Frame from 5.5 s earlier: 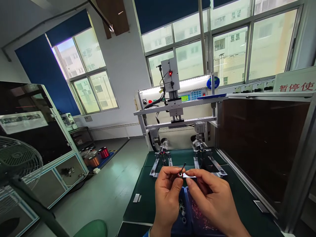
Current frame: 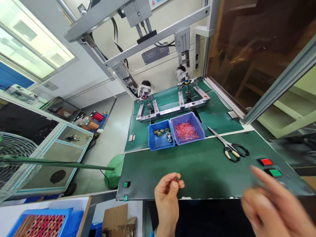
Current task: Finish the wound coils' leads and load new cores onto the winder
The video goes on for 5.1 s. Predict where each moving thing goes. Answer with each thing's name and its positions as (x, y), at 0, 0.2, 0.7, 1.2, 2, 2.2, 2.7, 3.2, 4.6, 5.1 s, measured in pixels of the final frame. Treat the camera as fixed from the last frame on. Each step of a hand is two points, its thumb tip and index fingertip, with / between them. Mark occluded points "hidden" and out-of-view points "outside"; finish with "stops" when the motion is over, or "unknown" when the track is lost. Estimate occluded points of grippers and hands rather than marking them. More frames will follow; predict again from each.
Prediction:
small wire-wound toroidal coil: (176, 179) (185, 184) (190, 187) (197, 194) (192, 191) (193, 193) (193, 192) (192, 193) (183, 184) (182, 182)
metal hook needle with blue handle: hidden (203, 184) (202, 187) (219, 188) (212, 193) (210, 193) (209, 187) (224, 185) (193, 193) (187, 186)
left hand: (176, 179)/(174, 174) (186, 186)/(182, 180) (189, 188)/(187, 180) (198, 195)/(197, 190) (192, 194)/(190, 186) (193, 196)/(191, 192) (186, 187)/(191, 186) (192, 193)/(194, 191) (186, 189)/(184, 184) unknown
right hand: (242, 195)/(239, 172) (199, 188)/(195, 180) (199, 186)/(195, 190) (210, 187)/(210, 199) (198, 193)/(195, 192) (198, 195)/(194, 195) (202, 189)/(202, 202) (211, 183)/(209, 193) (197, 199)/(193, 206) unknown

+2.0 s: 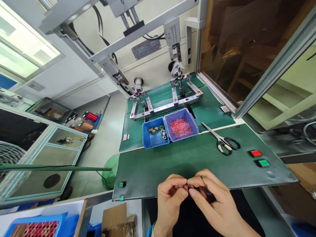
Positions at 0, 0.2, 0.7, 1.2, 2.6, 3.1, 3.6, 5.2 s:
small wire-wound toroidal coil: (187, 188) (187, 190) (188, 188) (187, 189) (178, 181) (177, 179) (176, 178) (166, 182)
metal hook needle with blue handle: (206, 188) (204, 188) (203, 182) (217, 179) (188, 188) (182, 182) (176, 177) (165, 179)
left hand: (187, 190)/(185, 182) (188, 192)/(186, 188) (180, 184)/(186, 183) (187, 189)/(189, 187) (181, 186)/(180, 180) unknown
right hand: (193, 189)/(189, 188) (193, 190)/(189, 191) (196, 185)/(196, 197) (205, 178)/(203, 188) (192, 194)/(189, 201) unknown

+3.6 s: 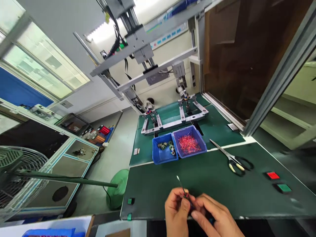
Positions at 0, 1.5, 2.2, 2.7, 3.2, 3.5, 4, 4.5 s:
small wire-wound toroidal coil: (187, 197) (176, 199) (157, 199) (150, 199) (166, 207) (171, 208) (174, 205) (175, 202)
metal hook needle with blue handle: (187, 196) (175, 196) (156, 203) (150, 200) (166, 202) (171, 205) (174, 204) (174, 201)
left hand: (187, 200)/(188, 197) (173, 196)/(182, 193) (168, 194)/(167, 201) (158, 197)/(159, 199) (168, 209)/(170, 195) (167, 206)/(170, 206) (172, 207)/(172, 206) (173, 202)/(174, 200)

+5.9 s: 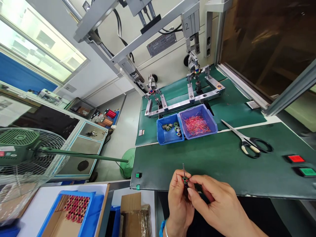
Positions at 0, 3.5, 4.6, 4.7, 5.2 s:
small wire-wound toroidal coil: (186, 180) hidden (167, 188) (174, 188) (181, 189)
metal hook needle with blue handle: (186, 182) hidden (167, 189) (174, 190) (183, 185)

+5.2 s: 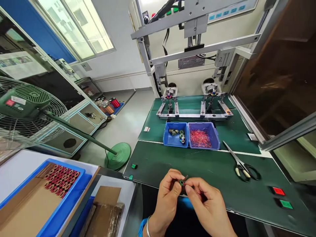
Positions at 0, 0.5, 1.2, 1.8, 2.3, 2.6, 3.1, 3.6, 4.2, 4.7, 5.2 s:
small wire-wound toroidal coil: (181, 183) (182, 182) (183, 178) (185, 180) (185, 177) (186, 177) (186, 179) (187, 179) (188, 182) (187, 178) (178, 173)
metal hook needle with blue handle: (184, 180) (189, 181) (184, 177) (188, 178) (185, 178) (187, 179) (187, 180) (188, 177) (192, 180) (186, 176) (200, 197)
left hand: (180, 181)/(183, 181) (180, 179)/(186, 179) (183, 176)/(184, 176) (185, 177)/(186, 179) (185, 175)/(185, 176) (186, 176)/(186, 177) (187, 176)/(188, 179) (187, 178)/(187, 178) (188, 178)/(190, 182) (187, 177)/(187, 176) (178, 170)/(179, 172)
right hand: (187, 184)/(184, 191) (186, 181)/(186, 191) (189, 181)/(187, 189) (189, 180)/(189, 191) (193, 179)/(188, 180) (195, 179)/(189, 180) (195, 181)/(188, 181) (195, 180)/(190, 182) (196, 182)/(191, 186) (192, 181)/(190, 184) (205, 202)/(213, 215)

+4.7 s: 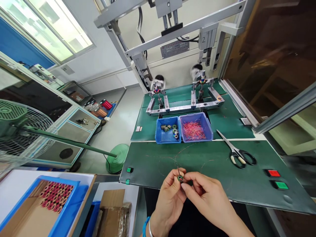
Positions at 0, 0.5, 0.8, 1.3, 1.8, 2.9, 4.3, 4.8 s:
small wire-wound toroidal coil: (180, 178) (170, 174) (171, 177) (171, 178) (172, 177) (174, 175) (178, 178) (178, 178)
metal hook needle with blue handle: (180, 176) (195, 196) (185, 193) (188, 192) (188, 192) (188, 185) (190, 188) (188, 188)
left hand: (180, 177)/(181, 176) (169, 172)/(171, 173) (171, 173)/(173, 174) (171, 174)/(174, 175) (171, 174)/(175, 175) (175, 176)/(175, 171) (177, 177)/(180, 177) (177, 177)/(180, 176)
right hand: (186, 181)/(184, 184) (201, 200)/(210, 213) (196, 196)/(189, 206) (196, 196)/(187, 202) (196, 196)/(185, 200) (197, 190)/(182, 172) (199, 193)/(181, 178) (197, 194)/(178, 175)

